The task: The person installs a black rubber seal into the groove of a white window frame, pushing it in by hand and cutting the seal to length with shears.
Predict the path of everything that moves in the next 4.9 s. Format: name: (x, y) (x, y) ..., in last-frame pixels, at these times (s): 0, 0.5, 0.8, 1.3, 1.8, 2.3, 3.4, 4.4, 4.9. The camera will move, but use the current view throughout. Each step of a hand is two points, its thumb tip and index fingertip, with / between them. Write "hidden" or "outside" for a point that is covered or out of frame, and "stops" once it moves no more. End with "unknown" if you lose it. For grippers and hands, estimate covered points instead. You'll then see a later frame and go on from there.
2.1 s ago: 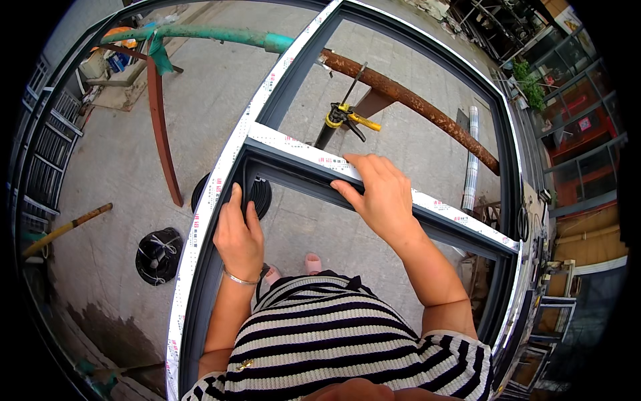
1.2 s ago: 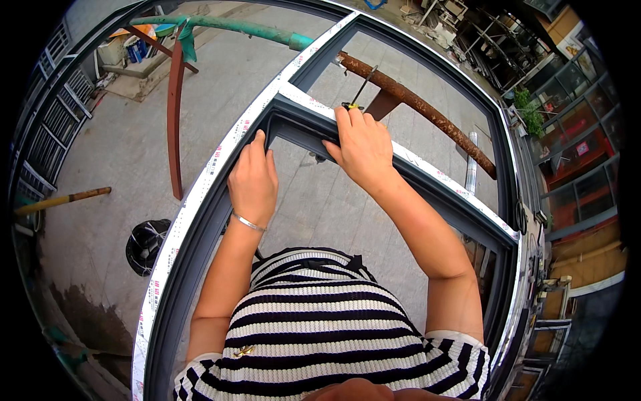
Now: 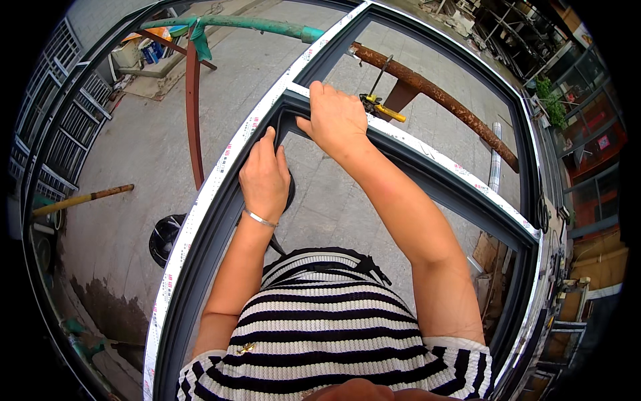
black rubber seal strip: (279, 122) (278, 126) (279, 128) (277, 145) (259, 138) (263, 137) (266, 150) (264, 222) (251, 194)
left hand: (279, 148)/(272, 130) (276, 152)/(271, 134) (275, 151)/(272, 131) (271, 157)/(267, 136) (259, 164)/(260, 141) (258, 163)/(262, 140) (254, 152)/(243, 118) (257, 147)/(257, 133) (253, 127)/(237, 112)
right hand: (299, 122)/(319, 101) (291, 123)/(313, 104) (290, 122)/(313, 106) (288, 144)/(278, 154) (263, 141)/(257, 156) (262, 138)/(265, 156) (276, 151)/(271, 162) (238, 203)/(235, 204) (235, 209)/(236, 213)

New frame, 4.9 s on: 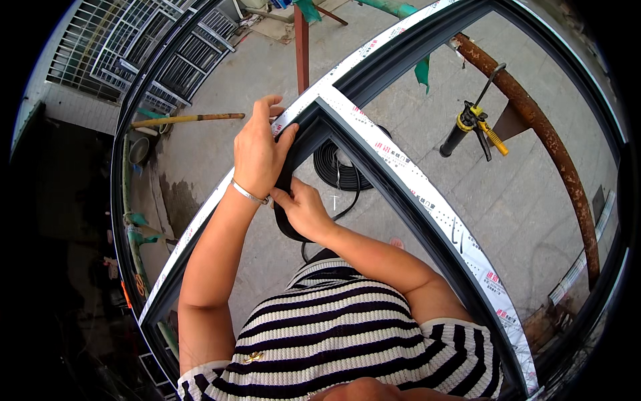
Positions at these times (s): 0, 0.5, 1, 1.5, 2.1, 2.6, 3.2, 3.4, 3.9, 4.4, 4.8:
black rubber seal strip: (283, 185) (283, 187) (272, 215) (281, 224) (280, 202) (295, 189) (282, 183) (290, 176) (293, 177) (287, 173) (287, 161)
left hand: (295, 125)/(280, 107) (302, 125)/(285, 108) (306, 127)/(294, 94) (321, 122)/(301, 100) (256, 215)/(246, 206) (292, 210)/(287, 205) (279, 203)/(271, 179) (282, 201)/(277, 179) (286, 193)/(280, 176) (285, 187)/(275, 185) (283, 184)/(275, 172)
right hand: (271, 191)/(277, 192) (267, 190)/(268, 194) (268, 186)/(261, 185) (276, 185)/(270, 184) (280, 178)/(276, 184) (304, 159)/(287, 171) (293, 157)/(286, 171) (299, 155)/(293, 170) (296, 157)/(303, 183) (312, 162)/(307, 139) (310, 152)/(292, 120)

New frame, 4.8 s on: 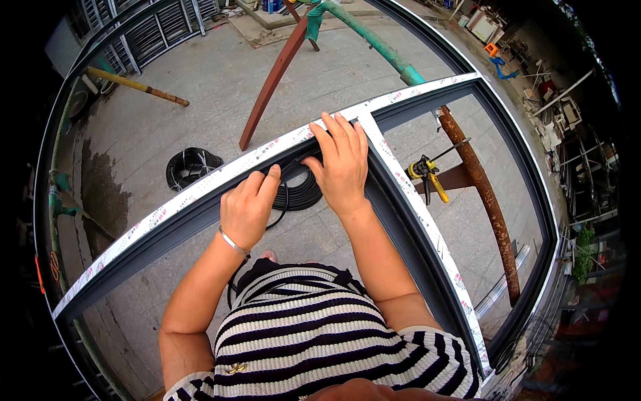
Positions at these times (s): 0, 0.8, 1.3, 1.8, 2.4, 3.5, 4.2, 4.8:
black rubber seal strip: (288, 163) (287, 164) (294, 152) (309, 146) (307, 148) (222, 194) (221, 197) (231, 188)
left hand: (275, 185)/(274, 170) (271, 173)/(270, 165) (279, 163)/(279, 135) (294, 156)/(286, 136) (289, 157)/(281, 132) (199, 226)/(187, 223) (200, 216)/(178, 218) (217, 203)/(188, 181)
right hand: (307, 161)/(313, 127) (306, 155)/(304, 119) (305, 152)/(302, 123) (325, 144)/(315, 116) (326, 142)/(320, 117) (292, 162)/(281, 122) (283, 169)/(273, 135) (283, 167)/(276, 137)

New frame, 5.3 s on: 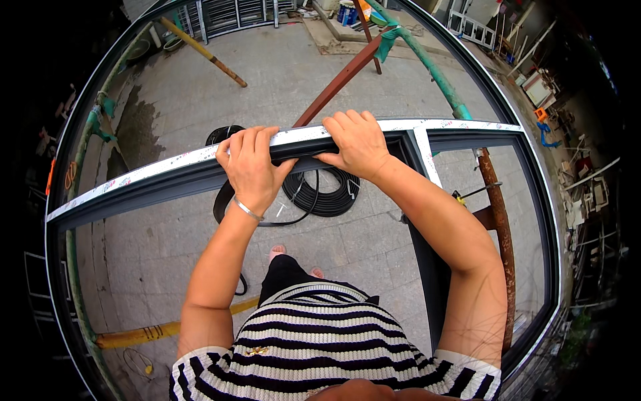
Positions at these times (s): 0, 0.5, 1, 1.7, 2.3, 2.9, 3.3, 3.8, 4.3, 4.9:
black rubber seal strip: (301, 152) (305, 153) (314, 150) (297, 160) (234, 182) (198, 188) (192, 187) (204, 186) (200, 186) (180, 193)
left hand: (292, 160)/(275, 129) (303, 158)/(287, 127) (306, 154)/(301, 128) (288, 172)/(280, 129) (222, 215)/(211, 206) (156, 225)/(147, 214) (159, 210)/(151, 200) (157, 215)/(149, 203) (156, 212)/(147, 198) (158, 205)/(146, 200)
right hand: (320, 157)/(327, 129) (316, 159)/(324, 128) (328, 151)/(338, 130) (312, 161)/(325, 134) (288, 171)/(273, 125) (279, 173)/(263, 129) (267, 176)/(256, 152) (267, 179)/(269, 172) (264, 175)/(272, 174) (231, 192)/(232, 185)

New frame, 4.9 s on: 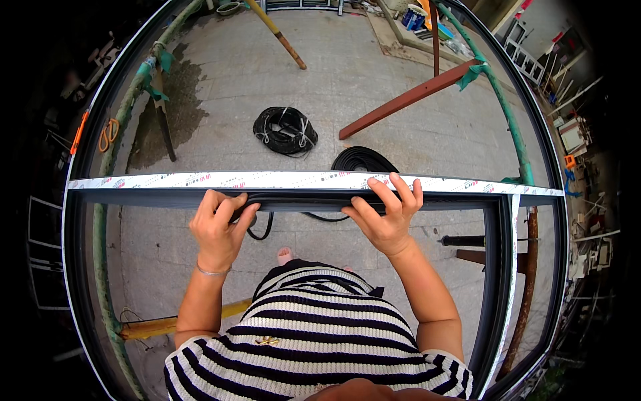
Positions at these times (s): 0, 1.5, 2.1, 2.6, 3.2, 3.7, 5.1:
black rubber seal strip: (290, 200) (295, 188) (304, 181) (327, 184) (360, 187) (363, 190) (395, 194)
left hand: (253, 208)/(240, 200) (277, 189)/(266, 157) (296, 185)/(290, 154) (317, 188)/(315, 155) (344, 191)/(346, 159) (351, 192)/(350, 162) (378, 198)/(386, 166)
right hand: (348, 209)/(358, 206) (333, 192)/(343, 161) (319, 186)/(329, 156) (337, 189)/(350, 158) (370, 193)/(385, 160) (377, 195)/(391, 164) (407, 196)/(424, 169)

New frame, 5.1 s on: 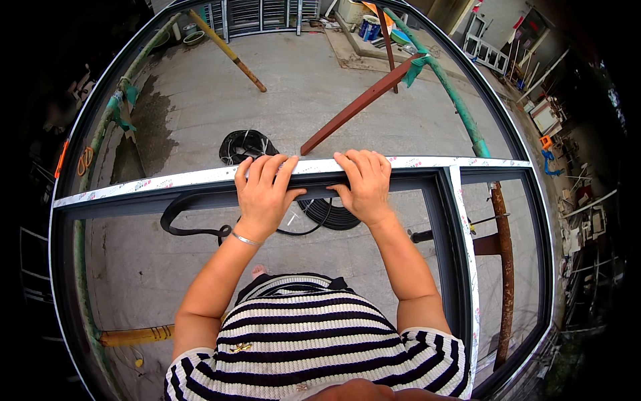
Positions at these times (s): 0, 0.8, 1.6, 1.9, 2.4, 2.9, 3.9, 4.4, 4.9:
black rubber seal strip: (312, 184) (272, 187) (284, 190) (282, 189) (285, 183) (232, 194) (241, 211) (239, 198) (230, 197)
left hand: (299, 191)/(293, 158) (227, 199)/(199, 172) (282, 193)/(261, 164) (273, 195)/(264, 182) (273, 194)/(272, 192) (189, 203)/(176, 202) (212, 244)/(203, 231) (204, 219)/(195, 211) (205, 208)/(192, 200)
right hand: (330, 187)/(336, 155) (351, 185)/(357, 154) (355, 185)/(360, 156) (357, 182)/(361, 153) (357, 182)/(360, 153) (296, 204)/(300, 201) (289, 194)/(296, 190) (287, 195)/(294, 190) (276, 194)/(283, 169)

